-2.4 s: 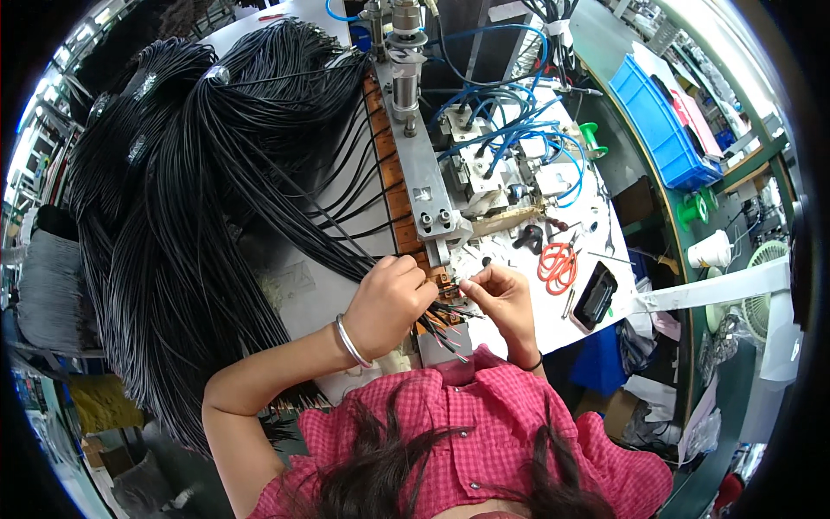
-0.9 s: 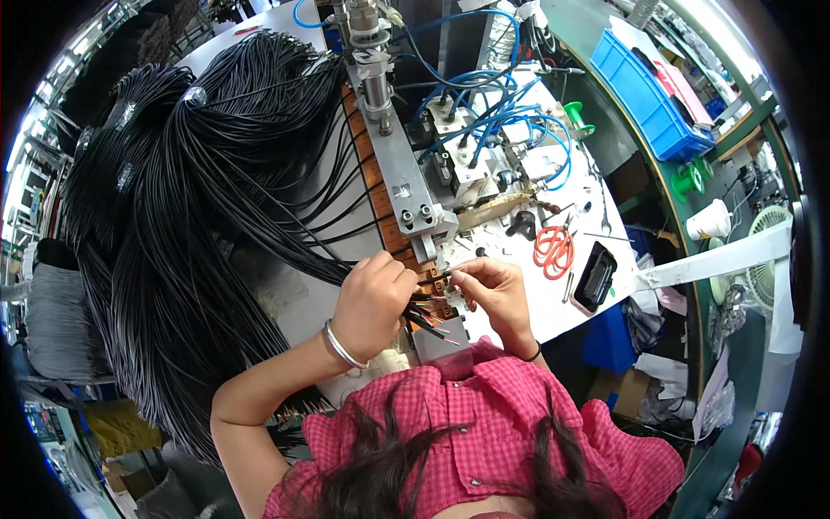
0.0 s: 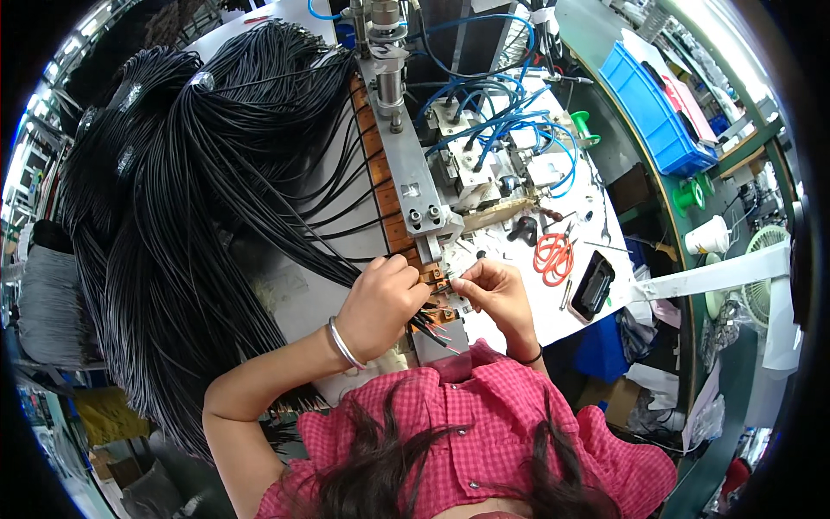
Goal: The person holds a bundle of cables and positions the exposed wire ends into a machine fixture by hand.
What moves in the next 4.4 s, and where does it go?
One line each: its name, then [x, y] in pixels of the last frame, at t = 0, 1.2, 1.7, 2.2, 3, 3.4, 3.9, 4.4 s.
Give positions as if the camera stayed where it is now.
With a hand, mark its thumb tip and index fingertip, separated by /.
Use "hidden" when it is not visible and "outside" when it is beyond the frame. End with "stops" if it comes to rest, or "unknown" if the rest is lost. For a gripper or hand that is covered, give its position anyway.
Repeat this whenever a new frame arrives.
bunch of black cables: [311, 256] [294, 241] [304, 250] stops
left hand: [406, 306]/[418, 297] [369, 291]/[380, 284] [393, 299]/[411, 283] [390, 297]/[403, 283] [395, 301]/[401, 298] [393, 300]/[397, 298] [395, 300]/[413, 287] [391, 298]/[403, 291]
right hand: [454, 281]/[461, 285] [453, 271]/[457, 272] [452, 277]/[448, 271] [454, 277]/[449, 271] [453, 270]/[456, 281] [451, 272]/[455, 279] [452, 278]/[449, 272] [451, 289]/[447, 286]

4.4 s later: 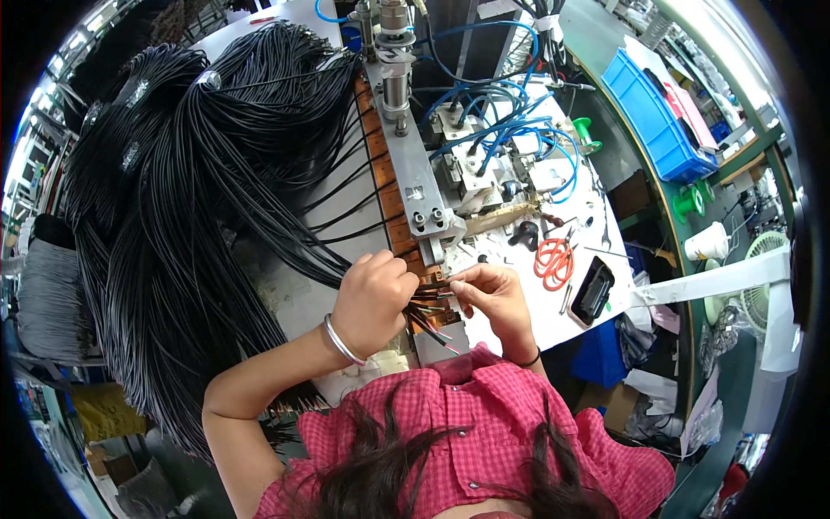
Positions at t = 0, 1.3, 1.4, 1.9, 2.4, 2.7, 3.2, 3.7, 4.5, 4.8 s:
bunch of black cables: [309, 254] [312, 250] [312, 249] [313, 249] [316, 250] [322, 242] [310, 241] [315, 249] [316, 257] [317, 259]
right hand: [452, 292]/[448, 289] [461, 273]/[458, 269] [458, 275]/[453, 270] [452, 286]/[446, 283] [454, 294]/[450, 294] [458, 277]/[458, 282] [454, 275]/[459, 285] [457, 277]/[454, 276] [456, 272]/[458, 280] [453, 276]/[458, 285]

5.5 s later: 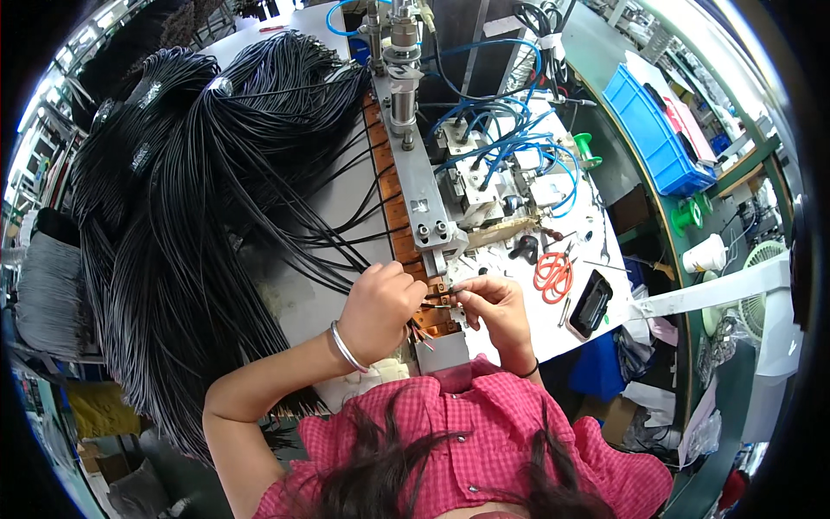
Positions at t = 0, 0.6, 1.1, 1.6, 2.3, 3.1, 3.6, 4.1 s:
bunch of black cables: [318, 266] [326, 261] [325, 263] [321, 229] [308, 246] [322, 255] stops
left hand: [406, 309]/[415, 301] [416, 311]/[421, 304] [405, 309]/[414, 304] [368, 285]/[380, 280] [396, 303]/[415, 291] [396, 307]/[417, 292] [400, 309]/[415, 301] [398, 310]/[411, 301]
right hand: [460, 292]/[458, 293] [458, 287]/[460, 293] [453, 282]/[458, 293] [597, 379]/[567, 300] [662, 431]/[626, 418] [454, 284]/[452, 280] [458, 293]/[456, 292] [453, 291]/[454, 296]

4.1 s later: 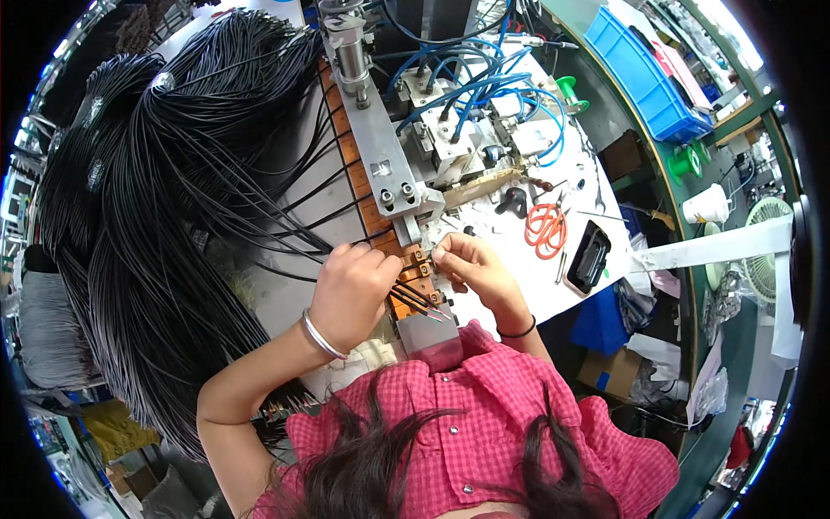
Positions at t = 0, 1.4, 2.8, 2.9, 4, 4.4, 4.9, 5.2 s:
left hand: [376, 285]/[389, 275] [376, 286]/[382, 281] [378, 285]/[380, 283] [378, 284]/[380, 283] [378, 284]/[390, 274] [389, 280]/[396, 269] stops
right hand: [435, 257]/[437, 262] [435, 250]/[439, 258] [431, 261]/[428, 251] [431, 259]/[428, 251] [435, 255]/[440, 261] [437, 261]/[435, 253] [441, 260]/[432, 255] [442, 254]/[434, 246]

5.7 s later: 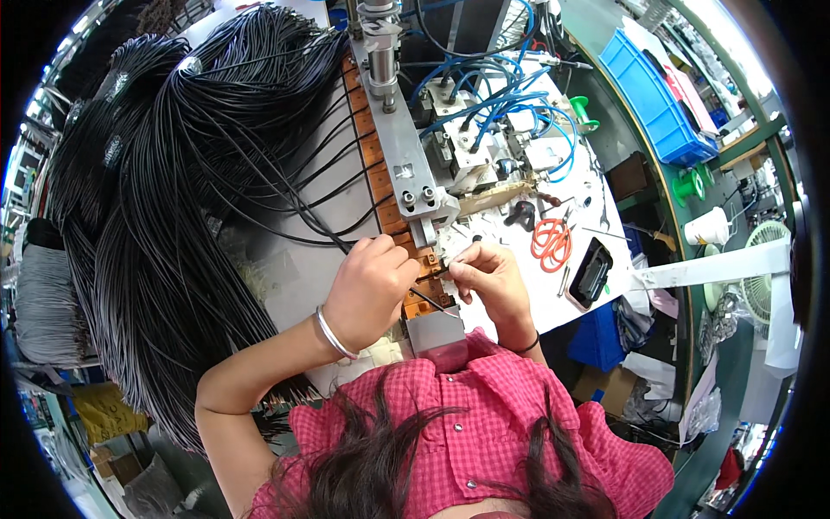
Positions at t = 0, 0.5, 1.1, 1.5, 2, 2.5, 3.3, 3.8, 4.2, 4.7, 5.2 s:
bunch of black cables: [311, 222] [307, 234] [309, 234] [310, 234] [309, 229] [310, 229] [306, 233] [312, 247] [312, 247] hidden hidden
bunch of black cables: hidden hidden hidden hidden hidden hidden hidden [213, 266] [261, 268] [291, 194] [295, 224]
left hand: [401, 284]/[403, 280] [392, 284]/[396, 283] [394, 285]/[396, 284] [407, 283]/[402, 277] [411, 279]/[405, 274] [407, 279]/[405, 274] [398, 284]/[401, 280] [201, 207]/[197, 194] [297, 315]/[293, 312] [392, 248]/[392, 242] [389, 269]/[406, 250]
right hand: [453, 262]/[452, 264] [447, 259]/[449, 268] [448, 259]/[452, 266] [448, 266]/[449, 261] [453, 263]/[450, 257] [449, 279]/[444, 274] [448, 256]/[450, 265] [475, 252]/[473, 253] [475, 260]/[474, 267] [481, 250]/[477, 251] [464, 249]/[461, 241]

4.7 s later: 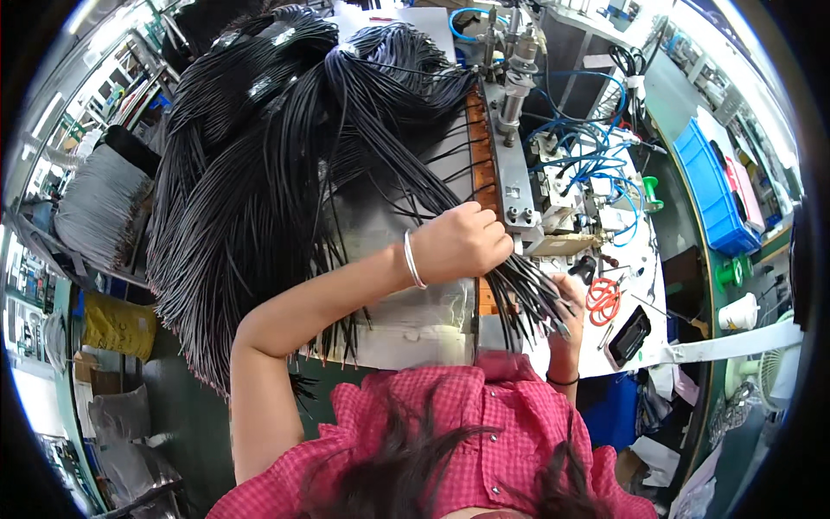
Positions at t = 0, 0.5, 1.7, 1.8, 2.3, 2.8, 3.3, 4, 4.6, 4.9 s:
bunch of black cables: [418, 182] [409, 208] [402, 222] stops
left hand: [485, 251]/[487, 245] [474, 270]/[492, 258] [468, 289]/[477, 281] [469, 289]/[478, 281] [463, 289]/[474, 281] [473, 287]/[479, 282] [468, 284]/[482, 274] [466, 288]/[475, 281] [467, 289]/[475, 283] [473, 286]/[479, 282]
right hand: [548, 280]/[544, 282] [536, 275]/[534, 269] [522, 286]/[520, 288] [523, 282]/[522, 285] [517, 281]/[518, 291] [522, 284]/[521, 277] [524, 287]/[519, 283] [518, 277]/[517, 289] [517, 283]/[518, 286] [524, 280]/[519, 278]

